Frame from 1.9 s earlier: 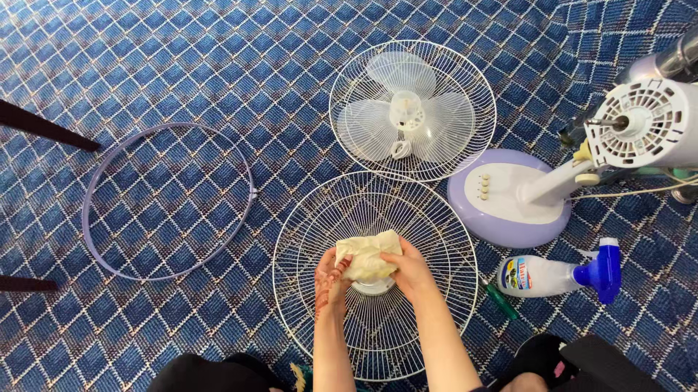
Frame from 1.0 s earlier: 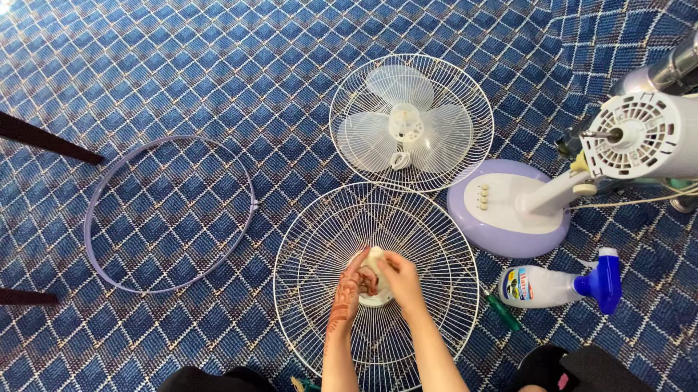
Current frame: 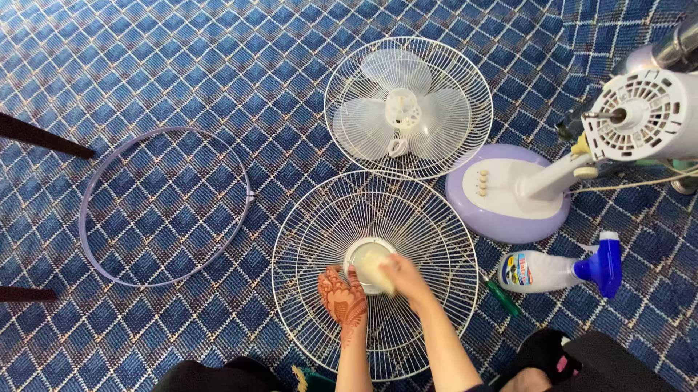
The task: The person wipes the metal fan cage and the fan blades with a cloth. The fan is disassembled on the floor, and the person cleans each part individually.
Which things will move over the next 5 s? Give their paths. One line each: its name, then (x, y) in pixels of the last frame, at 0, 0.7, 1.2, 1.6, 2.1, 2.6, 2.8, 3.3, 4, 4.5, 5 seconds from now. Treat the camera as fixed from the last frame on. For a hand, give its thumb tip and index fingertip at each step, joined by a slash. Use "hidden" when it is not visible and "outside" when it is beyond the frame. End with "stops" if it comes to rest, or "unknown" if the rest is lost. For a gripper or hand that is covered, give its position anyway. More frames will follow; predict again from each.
pale yellow cloth: (376, 270) (409, 271) (416, 246) (409, 249) (416, 217) (397, 255) (393, 271) (423, 257) (394, 248) (388, 249) (391, 274)
white wire fan grille with solid centre cap: (373, 272) (360, 274) (360, 271) (363, 273) (363, 276) (368, 278) (356, 273) (356, 275) (356, 275) (358, 284) (359, 283)
left hand: (351, 265)/(340, 272) (366, 301)/(337, 258) (380, 293)/(357, 244) (387, 309)/(366, 250) (384, 305)/(375, 244) (378, 292)/(388, 246) (369, 303)/(377, 257) (379, 300)/(359, 244) (384, 289)/(352, 244) (365, 306)/(335, 257) (374, 306)/(331, 270)
right hand: (383, 264)/(384, 262) (402, 289)/(403, 268) (414, 261)/(417, 247) (407, 265)/(407, 245) (419, 237)/(418, 221) (388, 280)/(394, 253) (400, 271)/(404, 259) (417, 271)/(428, 258) (393, 263)/(395, 255) (399, 258)/(390, 245) (390, 294)/(388, 272)

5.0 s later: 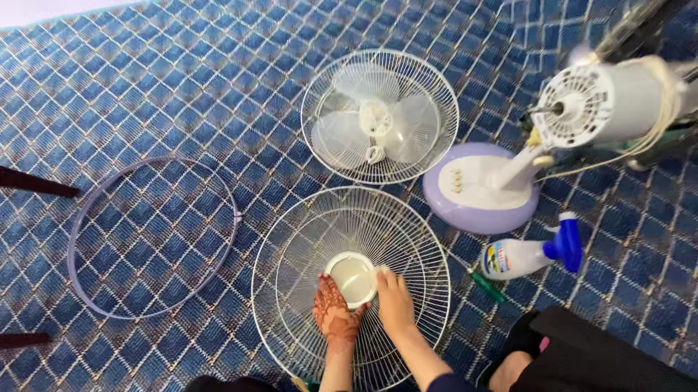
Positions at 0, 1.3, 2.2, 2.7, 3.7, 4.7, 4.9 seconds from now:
pale yellow cloth: (383, 273) (381, 270) (391, 280) (396, 241) (427, 261) (381, 173) (292, 208)
white wire fan grille with solid centre cap: (351, 283) (352, 281) (355, 275) (359, 272) (358, 271) (326, 267) (334, 274)
left hand: (370, 306)/(325, 275) (369, 312)/(336, 284) (373, 295)/(323, 279) (380, 325)/(331, 283) (294, 287)/(257, 288) (268, 234)/(273, 203) (309, 214)/(307, 206)
right hand: (384, 292)/(379, 271) (393, 282)/(384, 262) (394, 312)/(385, 276) (403, 265)/(383, 244) (424, 285)/(410, 265) (397, 207)/(385, 173) (332, 228)/(295, 206)

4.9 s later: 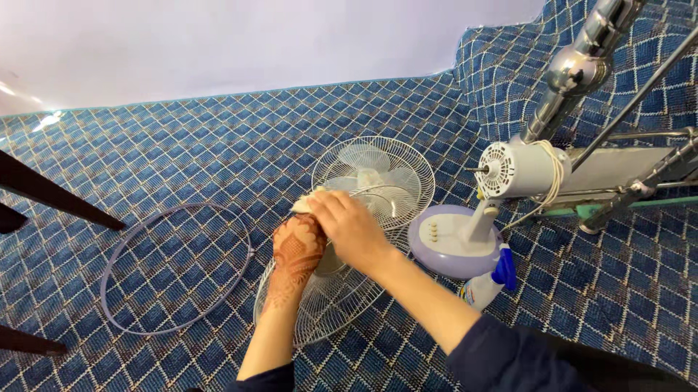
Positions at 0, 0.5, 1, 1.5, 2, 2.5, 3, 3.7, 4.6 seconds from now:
pale yellow cloth: (309, 203) (383, 181) (345, 205) (352, 194) (384, 187) (357, 213) (334, 237) (315, 210) (283, 224)
white wire fan grille with solid centre cap: (330, 272) (339, 254) (347, 257) (337, 254) (335, 251) (352, 262) (344, 280) (334, 273) (316, 267)
left hand: (317, 226)/(316, 222) (315, 222)/(326, 201) (329, 223)/(330, 212) (309, 215)/(310, 208) (303, 216)/(306, 209) (293, 209)/(268, 206) (310, 216)/(312, 212) (301, 226)/(313, 225) (262, 215)/(280, 220)
right hand: (330, 218)/(311, 201) (397, 196)/(394, 182) (370, 218)/(353, 208) (372, 211)/(354, 197) (404, 204)/(385, 187) (373, 229)/(366, 222) (348, 239)/(341, 230) (317, 224)/(316, 205) (299, 250)/(282, 228)

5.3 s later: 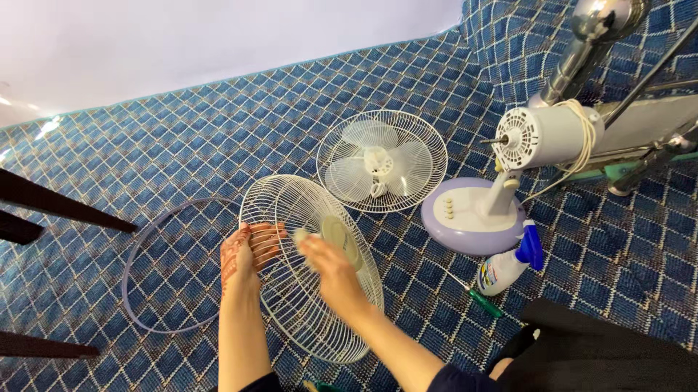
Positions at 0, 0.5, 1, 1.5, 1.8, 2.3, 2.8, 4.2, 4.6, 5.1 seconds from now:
pale yellow cloth: (304, 242) (296, 240) (357, 241) (325, 235) (363, 253) (361, 258) (360, 260) (351, 258) (310, 257) (313, 247)
white wire fan grille with solid centre cap: (314, 267) (321, 261) (329, 266) (332, 267) (328, 268) (319, 272) (318, 272) (317, 272) (320, 259) (319, 273)
left hand: (243, 224)/(268, 227) (260, 229)/(282, 229) (272, 227)/(294, 241) (278, 219)/(307, 220) (271, 218)/(299, 218) (256, 225)/(283, 221) (252, 230)/(281, 225) (261, 235)/(287, 243) (255, 235)/(289, 241) (252, 235)/(288, 242)
right hand: (323, 263)/(299, 243) (310, 266)/(290, 246) (359, 242)/(362, 223) (337, 259)/(326, 236) (362, 259)/(360, 244) (362, 273)/(357, 252) (366, 277)/(361, 256) (357, 268)/(347, 248) (329, 281)/(307, 264) (327, 272)/(312, 255)

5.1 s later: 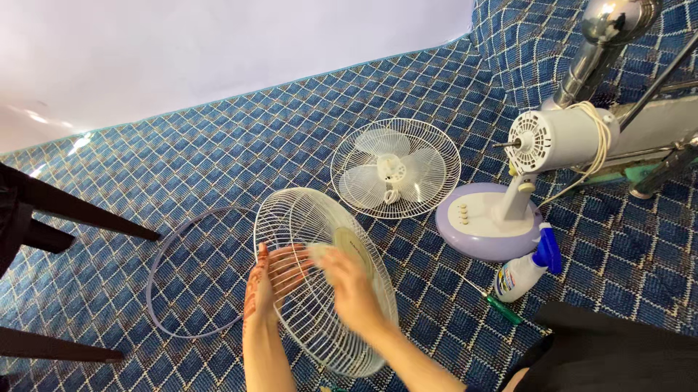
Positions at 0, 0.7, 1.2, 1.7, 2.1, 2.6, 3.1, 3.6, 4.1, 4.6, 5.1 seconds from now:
pale yellow cloth: (321, 254) (315, 274) (322, 257) (376, 270) (371, 241) (371, 238) (326, 229) (303, 233) (360, 241) (333, 261) (318, 267)
white wire fan grille with solid centre cap: (327, 280) (329, 277) (330, 275) (329, 275) (333, 263) (337, 264) (342, 264) (339, 263) (334, 276) (334, 302) (340, 298)
left hand: (259, 242)/(296, 248) (272, 240)/(308, 246) (280, 241)/(307, 248) (279, 243)/(309, 249) (282, 253)/(310, 259) (293, 261)/(318, 269) (303, 255)/(319, 244) (295, 251)/(305, 241) (285, 289)/(308, 259) (251, 249)/(290, 250) (263, 242)/(299, 243)
right hand: (335, 279)/(320, 262) (339, 287)/(319, 272) (327, 285)/(319, 266) (374, 277)/(371, 266) (377, 270)/(371, 239) (365, 256)/(366, 233) (344, 262)/(328, 239) (329, 262)/(309, 240) (366, 254)/(357, 234) (346, 279)/(331, 266) (340, 287)/(317, 272)

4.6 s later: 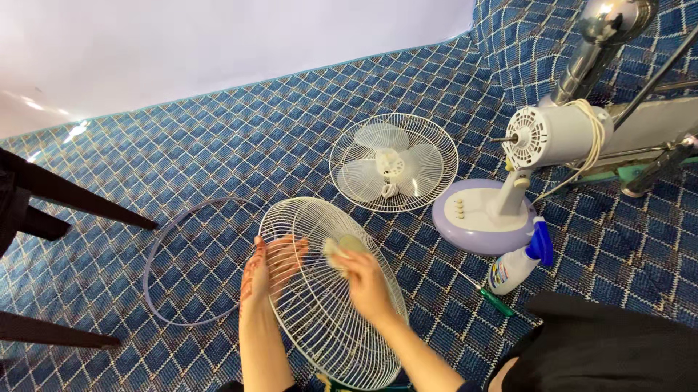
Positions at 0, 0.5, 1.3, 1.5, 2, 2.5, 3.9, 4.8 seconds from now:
pale yellow cloth: (334, 252) (319, 256) (368, 247) (312, 240) (375, 235) (392, 232) (379, 233) (329, 243)
white wire fan grille with solid centre cap: (334, 291) (340, 287) (340, 282) (341, 282) (339, 259) stops
left hand: (254, 238)/(292, 240) (265, 231)/(300, 234) (269, 227)/(302, 233) (278, 224)/(307, 230) (286, 225)/(309, 224) (302, 220)/(318, 223) (289, 228)/(306, 229) (289, 222)/(314, 225)
right hand: (346, 269)/(331, 256) (341, 276)/(318, 260) (368, 269)/(359, 247) (343, 271)/(318, 249) (379, 247)/(375, 226) (412, 224)/(401, 228) (378, 239)/(387, 229) (337, 267)/(330, 238)

